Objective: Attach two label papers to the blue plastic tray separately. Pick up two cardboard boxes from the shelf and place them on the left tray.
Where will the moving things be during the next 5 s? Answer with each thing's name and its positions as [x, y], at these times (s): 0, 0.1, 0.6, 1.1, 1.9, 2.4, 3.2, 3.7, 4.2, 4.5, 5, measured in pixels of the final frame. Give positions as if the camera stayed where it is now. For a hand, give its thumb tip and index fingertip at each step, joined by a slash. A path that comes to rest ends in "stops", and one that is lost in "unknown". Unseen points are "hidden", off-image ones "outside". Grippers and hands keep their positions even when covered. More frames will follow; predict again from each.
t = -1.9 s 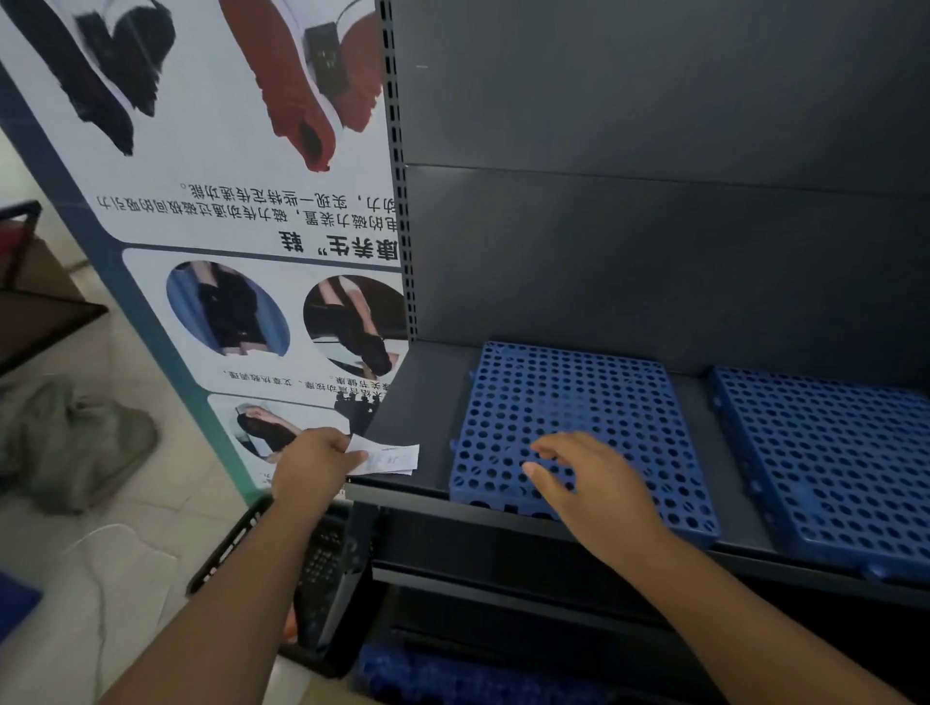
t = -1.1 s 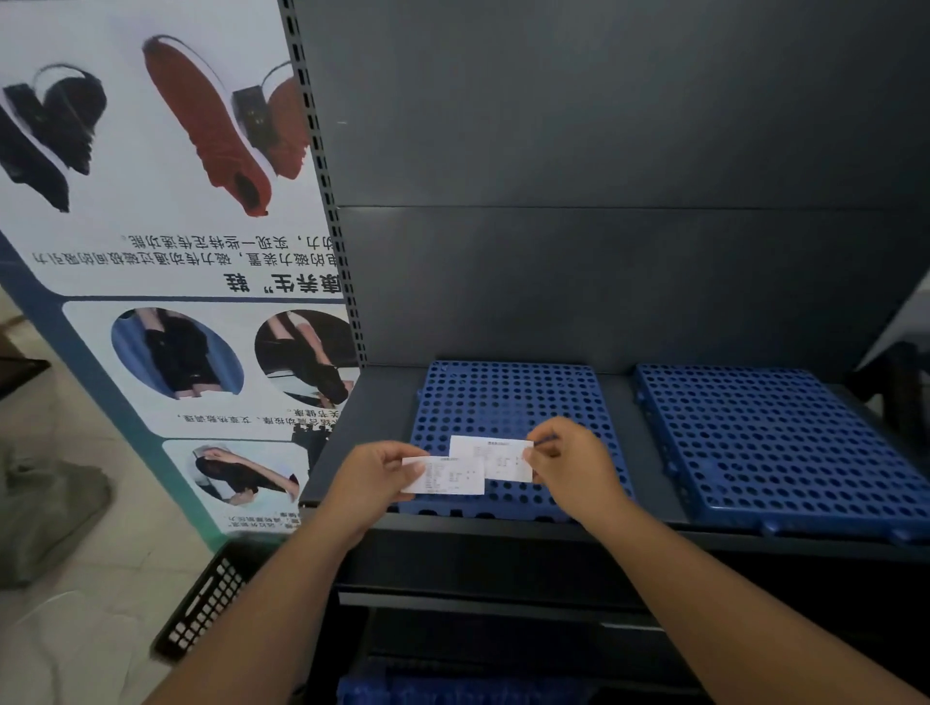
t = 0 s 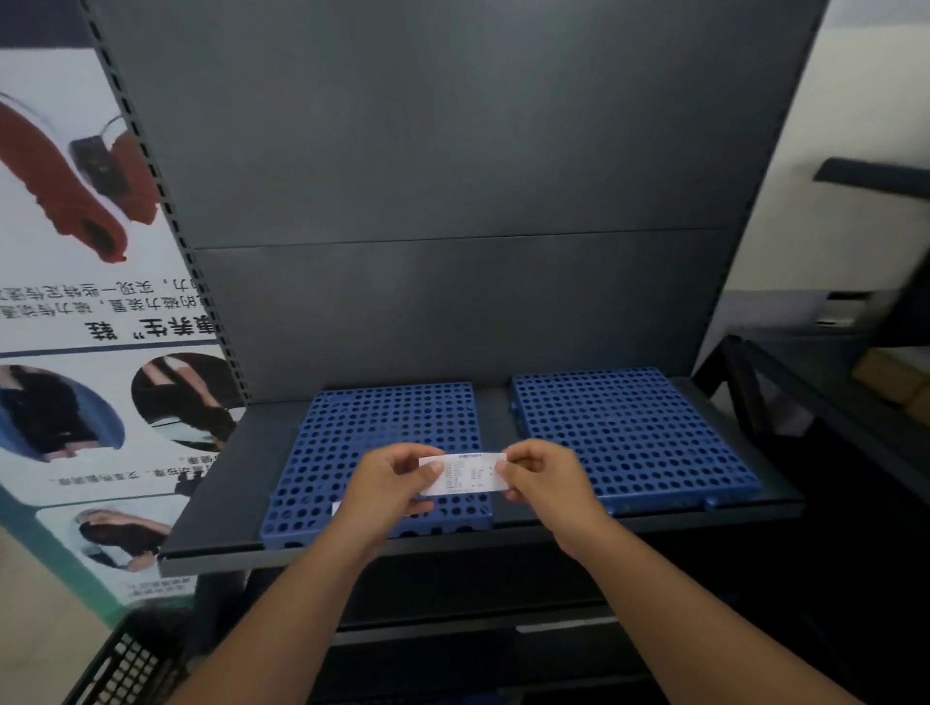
white label paper: [464, 474] [494, 472] [659, 474] [656, 478] stops
small labeled cardboard box: [892, 372] [892, 372] [892, 372] [892, 372] [892, 372] [892, 372] [892, 372] [917, 373] [784, 310] [620, 309] [376, 364]
small labeled cardboard box: [920, 406] [920, 406] [920, 406] [920, 406] [920, 406] [920, 406] [920, 406] outside [851, 333] [672, 321] [429, 372]
left hand: [437, 460]/[445, 458] [446, 465]/[449, 465] [403, 557]/[386, 520] [406, 557]/[393, 513] [756, 490]/[731, 423] [891, 494]/[877, 416] [864, 380]/[873, 336] [889, 395]/[920, 355] [782, 351]/[782, 303] [620, 357]/[609, 305] [380, 405]/[364, 362]
right hand: [499, 461]/[500, 461] [532, 458]/[529, 461] [692, 460]/[695, 462] [695, 464]/[696, 468] outside outside outside outside [866, 366]/[886, 322] [693, 359]/[701, 314] [438, 393]/[439, 359]

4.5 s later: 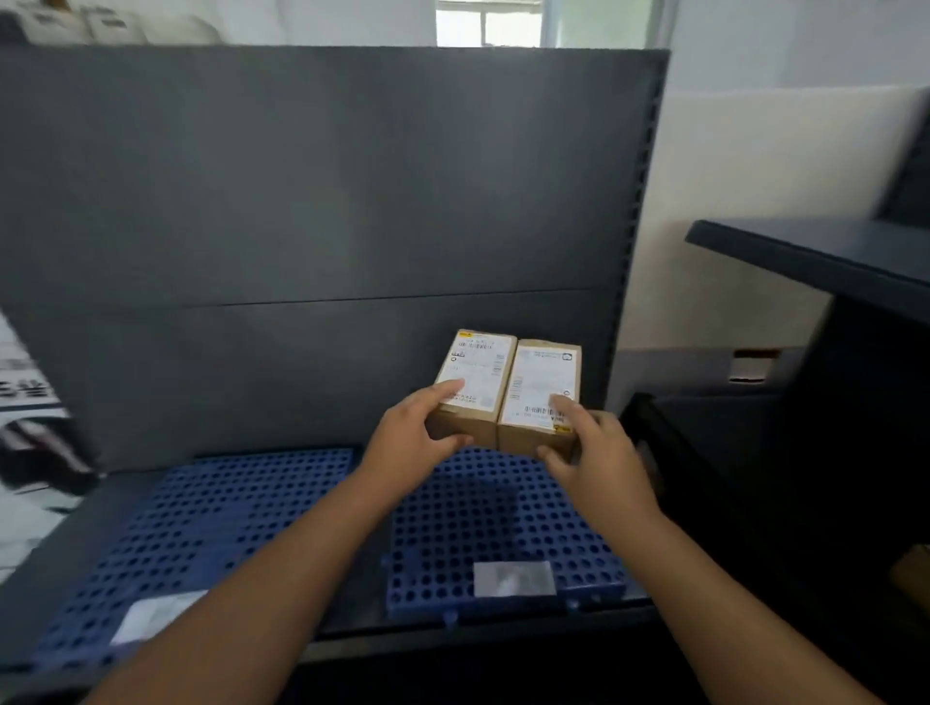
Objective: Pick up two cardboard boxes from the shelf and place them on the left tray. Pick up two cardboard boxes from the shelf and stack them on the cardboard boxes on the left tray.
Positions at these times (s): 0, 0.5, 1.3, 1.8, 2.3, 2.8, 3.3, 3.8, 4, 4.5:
small labeled cardboard box: [474, 385] [217, 440] [192, 467] [187, 466] [166, 490] stops
small labeled cardboard box: [539, 395] [290, 447] [286, 463] [284, 464] [287, 486] stops
small labeled cardboard box: outside outside outside outside outside outside outside outside outside [633, 406]
small labeled cardboard box: outside outside outside outside outside outside outside outside outside [704, 447]
left hand: [469, 440]/[460, 381] [216, 488]/[207, 436] [194, 510]/[185, 463] [185, 515]/[176, 463] [325, 449]/[319, 392] [688, 497]/[688, 424] [923, 602]/outside outside [924, 604]/outside [610, 449]/[614, 416]
right hand: [542, 445]/[555, 394] [282, 474]/[292, 434] [277, 496]/[287, 457] [277, 499]/[291, 455] [426, 453]/[448, 409] [866, 571]/outside outside outside outside [692, 513]/[718, 467]

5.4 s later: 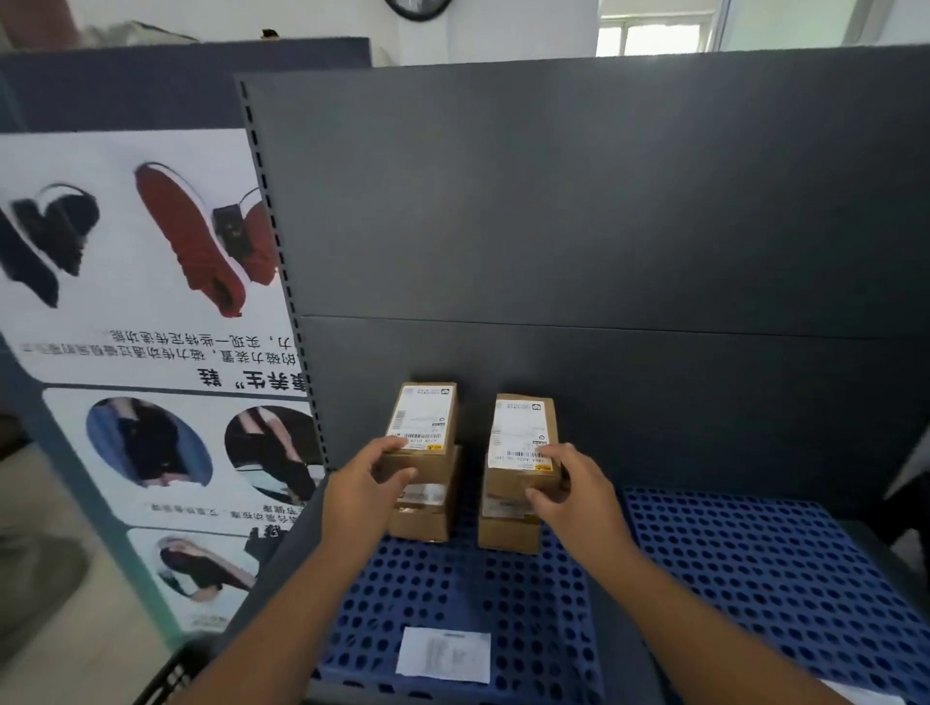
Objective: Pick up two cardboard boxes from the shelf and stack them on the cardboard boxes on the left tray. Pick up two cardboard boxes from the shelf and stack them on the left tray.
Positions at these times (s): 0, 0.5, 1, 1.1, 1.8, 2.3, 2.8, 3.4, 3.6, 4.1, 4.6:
small labeled cardboard box: [420, 430] [418, 459] [419, 460] [418, 461] [422, 479] stops
small labeled cardboard box: [520, 445] [519, 468] [514, 466] [515, 466] [520, 486] stops
small labeled cardboard box: hidden hidden hidden hidden hidden hidden hidden hidden hidden outside [864, 474]
left hand: [416, 472]/[408, 444] [411, 500]/[406, 469] [412, 505]/[402, 461] [412, 506]/[400, 460] [558, 483]/[544, 427] outside unknown
right hand: [529, 494]/[535, 453] [526, 513]/[531, 474] [519, 512]/[526, 462] [521, 510]/[530, 459] [671, 511]/[705, 458] outside unknown

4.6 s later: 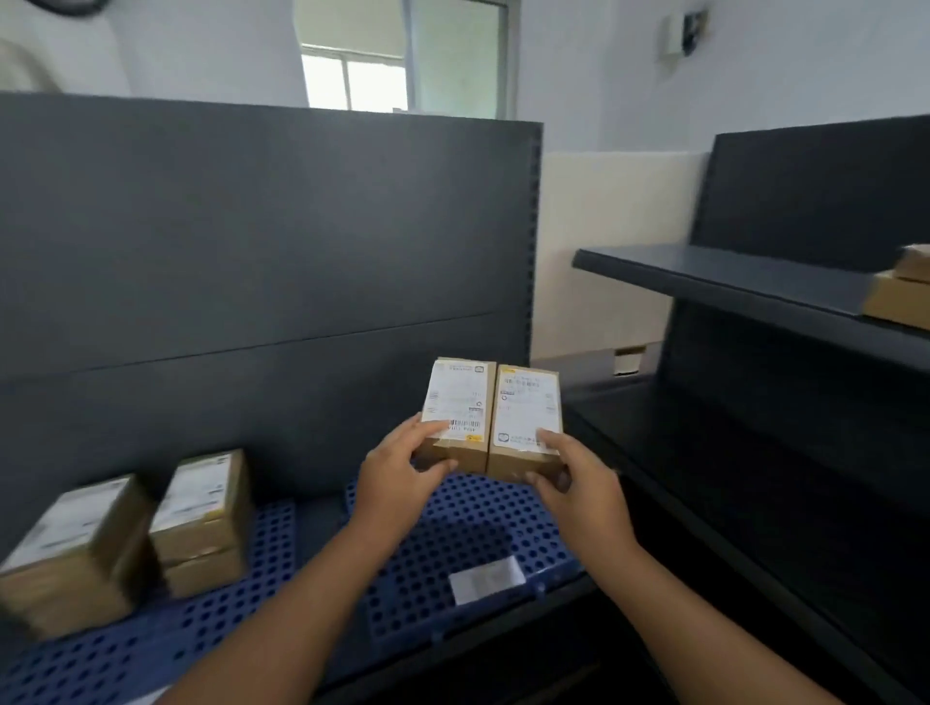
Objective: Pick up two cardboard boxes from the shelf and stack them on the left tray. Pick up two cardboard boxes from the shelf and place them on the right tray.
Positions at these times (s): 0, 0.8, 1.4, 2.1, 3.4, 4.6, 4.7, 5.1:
small labeled cardboard box: [456, 413] [22, 485] [49, 495] [41, 497] hidden hidden hidden hidden
small labeled cardboard box: [525, 420] [206, 451] [198, 465] stops
left hand: [454, 465]/[449, 424] [40, 538]/[17, 501] [53, 543]/[30, 496] [46, 549]/[18, 502] [624, 566]/[593, 479] outside unknown
right hand: [531, 486]/[536, 440] [198, 496]/[207, 452] [200, 503]/[210, 443] [211, 506]/[223, 437] [763, 597]/[812, 510] unknown

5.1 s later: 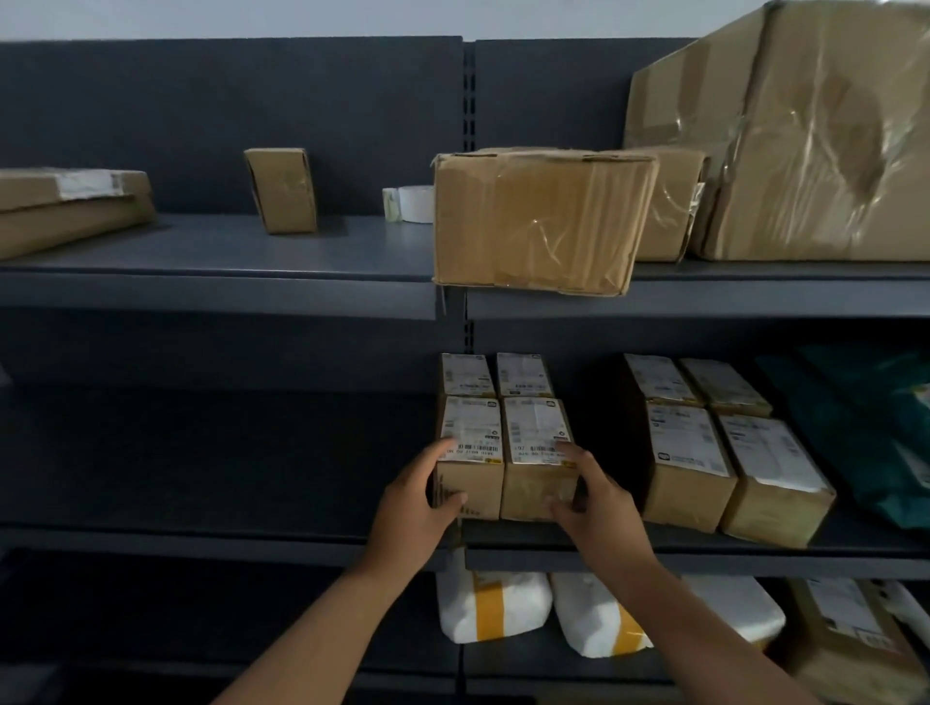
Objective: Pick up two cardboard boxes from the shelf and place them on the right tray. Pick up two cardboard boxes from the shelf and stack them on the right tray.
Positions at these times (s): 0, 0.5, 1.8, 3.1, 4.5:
tall labeled cardboard box: [471, 455] [245, 458] outside outside outside
tall labeled cardboard box: [539, 455] [340, 434] outside outside outside
left hand: [463, 499]/[458, 438] [255, 520]/[222, 453] outside outside [414, 456]/[391, 393]
right hand: [550, 499]/[556, 442] [366, 485]/[358, 421] outside outside [526, 438]/[553, 384]

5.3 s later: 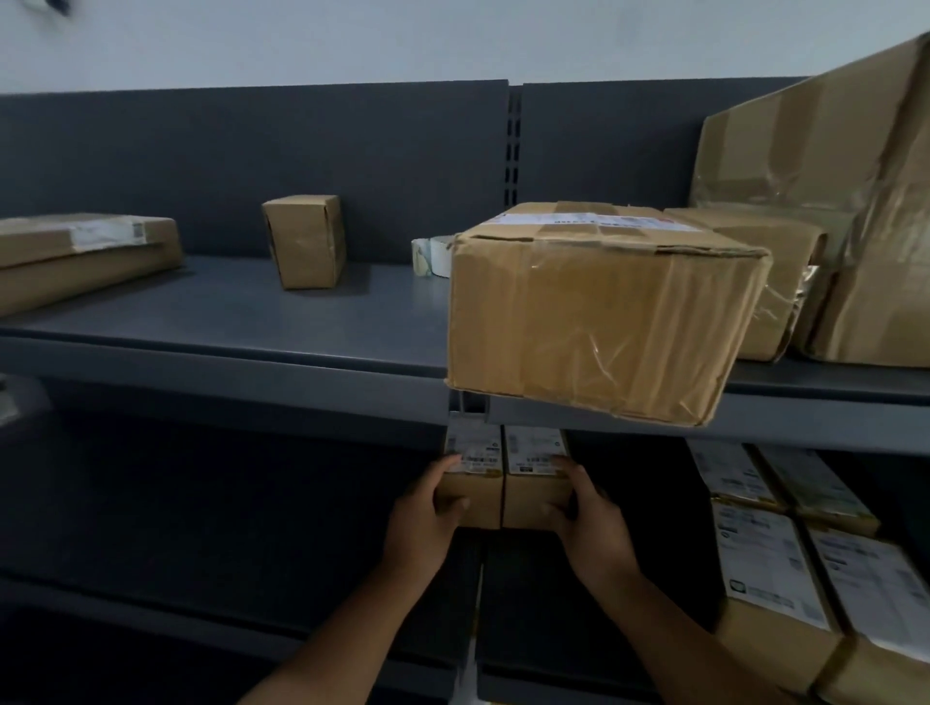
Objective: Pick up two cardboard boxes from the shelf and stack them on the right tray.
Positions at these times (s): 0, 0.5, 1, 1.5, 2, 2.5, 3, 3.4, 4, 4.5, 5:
tall labeled cardboard box: [472, 472] [146, 501] outside hidden outside outside outside outside outside hidden hidden
tall labeled cardboard box: [536, 474] [259, 470] outside outside outside outside outside outside outside hidden hidden
left hand: [468, 502]/[461, 455] [169, 552]/[133, 496] outside unknown
right hand: [547, 507]/[554, 456] [271, 523]/[273, 459] outside outside outside outside outside outside outside [369, 576]/[419, 489] [821, 617]/[883, 547]

